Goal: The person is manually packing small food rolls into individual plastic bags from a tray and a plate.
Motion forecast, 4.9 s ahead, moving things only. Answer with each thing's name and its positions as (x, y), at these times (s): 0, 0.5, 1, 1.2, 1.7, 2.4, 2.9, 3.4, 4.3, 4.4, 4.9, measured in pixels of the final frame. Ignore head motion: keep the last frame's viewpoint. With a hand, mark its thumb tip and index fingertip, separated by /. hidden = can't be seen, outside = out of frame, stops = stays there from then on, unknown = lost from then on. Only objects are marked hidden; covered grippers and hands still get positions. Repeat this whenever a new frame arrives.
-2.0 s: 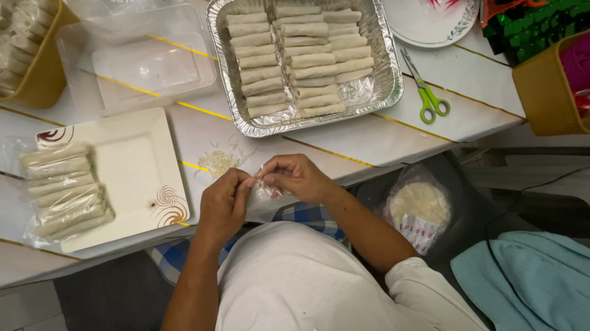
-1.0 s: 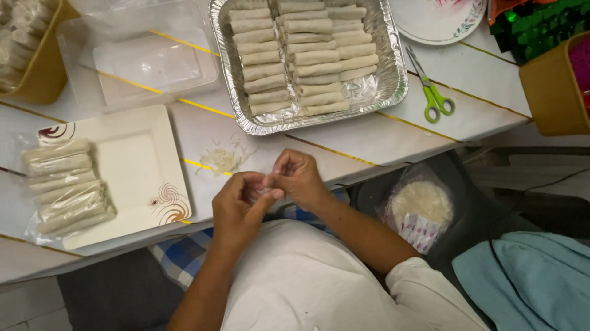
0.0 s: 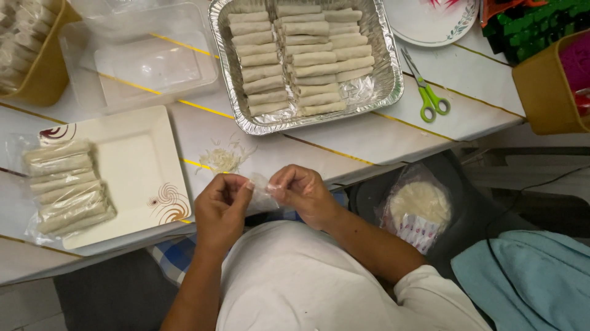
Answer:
small clear plastic bag: (261, 193) (274, 197) (280, 212) (277, 214) (283, 224) (285, 228) (276, 231) (275, 237) (275, 240) (271, 244) (275, 226)
left hand: (250, 185)/(248, 186) (264, 193)/(262, 196) (270, 211)/(265, 206) (278, 218)/(268, 202) (270, 224)/(268, 217) (275, 228)/(270, 225) (266, 233)/(259, 226) (276, 231)/(262, 229) (265, 231)/(256, 223) (263, 231)/(254, 227) (269, 231)/(262, 225)
right hand: (272, 191)/(280, 192) (282, 200)/(292, 199) (291, 212)/(290, 212) (282, 217)/(288, 219) (289, 218)/(292, 214) (295, 233)/(294, 229) (288, 238)/(288, 237) (283, 245)/(288, 240) (288, 262)/(290, 254) (283, 268)/(285, 266) (273, 239)/(270, 245)

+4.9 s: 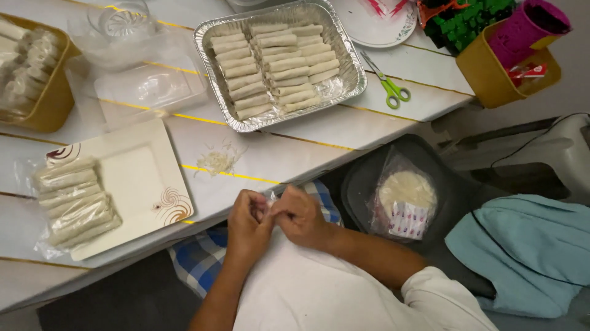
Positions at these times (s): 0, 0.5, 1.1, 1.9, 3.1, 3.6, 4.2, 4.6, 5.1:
small clear plastic bag: (272, 199) (265, 182) (279, 183) (286, 197) (296, 206) (298, 209) (294, 212) (288, 212) (290, 208)
left hand: (267, 209)/(261, 204) (264, 183)/(255, 179) (278, 180)/(277, 182) (284, 199)/(283, 198) (290, 222)/(291, 218) (301, 223)/(301, 222) (291, 221)/(282, 238) (282, 209)/(276, 211) (277, 214)/(276, 205)
right hand: (272, 206)/(270, 211) (262, 205)/(263, 203) (285, 193)/(280, 196) (301, 209)/(295, 213) (307, 211)/(298, 212) (301, 207)/(306, 203) (291, 210)/(305, 220) (291, 220)/(310, 235) (296, 203)/(297, 201)

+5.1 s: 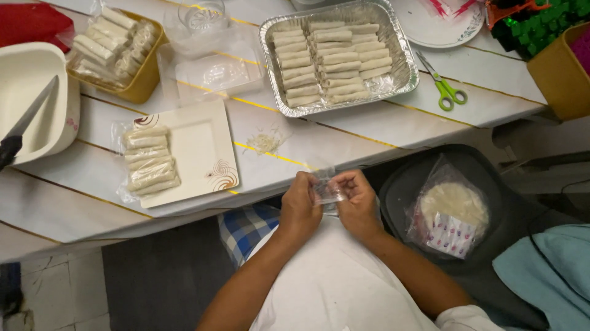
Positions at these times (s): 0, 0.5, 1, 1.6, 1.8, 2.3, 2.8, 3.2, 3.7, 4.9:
small clear plastic bag: (325, 188) (317, 195) (325, 194) (333, 190) (332, 192) (331, 189) (331, 189) (334, 191) (337, 194) (337, 187)
left hand: (312, 193)/(313, 184) (311, 190)/(306, 183) (329, 198)/(325, 200) (327, 199)/(323, 200) (324, 191)/(319, 190) (321, 189)/(320, 195) (324, 186)/(317, 191) (331, 196)/(330, 190) (333, 203)/(325, 203) (325, 190)/(319, 191)
right hand: (332, 184)/(333, 183) (318, 210)/(324, 201) (323, 191)/(329, 183) (327, 187)/(337, 186) (326, 187)/(336, 183) (329, 184)/(343, 192) (324, 182)/(328, 197) (335, 176)/(333, 182) (337, 181)/(338, 196) (338, 178)/(340, 179)

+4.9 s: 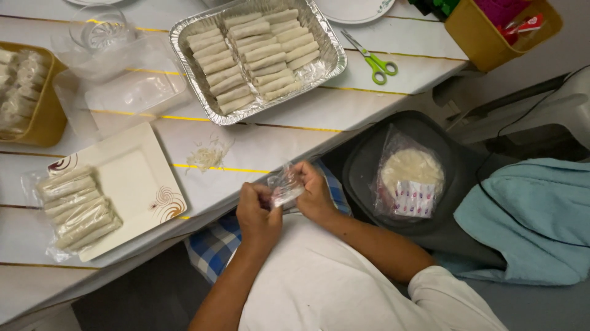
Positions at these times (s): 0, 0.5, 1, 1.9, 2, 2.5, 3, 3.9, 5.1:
small clear plastic bag: (286, 185) (284, 184) (284, 186) (273, 189) (275, 189) (267, 181) (257, 180) (216, 186) (206, 187)
left hand: (275, 191)/(268, 194) (275, 190)/(269, 197) (281, 195)/(273, 203) (246, 187)/(241, 174) (255, 188)/(248, 175) (273, 201)/(234, 177) (249, 197)/(242, 188) (207, 203)/(204, 192) (196, 201)/(193, 192)
right hand: (285, 176)/(289, 176) (285, 175)/(288, 176) (283, 173)/(287, 171) (270, 178)/(274, 183) (267, 181)/(270, 186) (277, 166)/(274, 161) (258, 183)/(258, 167) (235, 96)/(224, 82) (245, 89)/(238, 89)

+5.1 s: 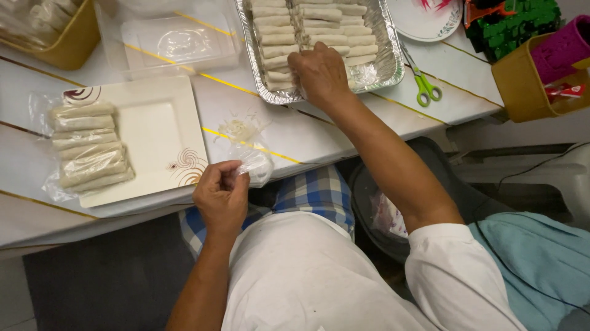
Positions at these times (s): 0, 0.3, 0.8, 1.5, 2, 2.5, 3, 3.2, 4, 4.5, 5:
small clear plastic bag: (254, 164) (251, 162) (249, 155) (279, 150) (289, 156) (282, 154) (285, 161) (294, 157) (292, 154) (288, 154) (287, 151)
pale spring roll: hidden hidden (307, 115) (296, 169) (295, 161) (289, 160) (290, 164) (301, 159) (298, 154) (293, 153) (292, 150)
left hand: (240, 175)/(240, 165) (238, 173)/(235, 163) (237, 161)/(237, 158) (276, 163)/(277, 159) (298, 174)/(296, 171) (283, 175)/(281, 169) (291, 179)/(291, 175) (299, 173)/(298, 167) (305, 178)/(295, 176) (309, 181)/(298, 175) (264, 162)/(254, 154)
right hand: (305, 73)/(299, 72) (298, 76)/(298, 74) (317, 131)/(321, 117) (302, 183)/(303, 170) (301, 176)/(306, 147) (301, 170)/(300, 157) (299, 181)/(301, 165) (308, 177)/(310, 162) (304, 172)/(307, 165) (305, 168)/(302, 159) (308, 163)/(306, 153)

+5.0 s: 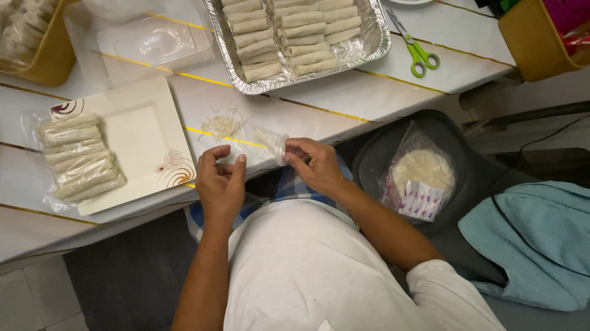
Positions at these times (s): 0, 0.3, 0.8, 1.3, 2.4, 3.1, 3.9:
small clear plastic bag: (264, 143) (261, 143) (260, 148) (262, 149) (259, 150) (254, 152) (252, 154)
pale spring roll: (268, 142) (267, 141) (268, 143) (264, 146) (262, 147) (254, 149) (252, 152)
left hand: (239, 157)/(229, 150) (239, 152)/(228, 141) (230, 155)/(222, 148) (224, 154)/(219, 150) (225, 161)/(222, 159) (223, 162)/(221, 159) (218, 164)/(217, 162)
right hand: (287, 153)/(283, 143) (285, 157)/(283, 147) (290, 151)/(284, 135) (283, 159)/(285, 156) (279, 149)/(286, 144) (279, 147)/(289, 145) (285, 150)/(291, 149)

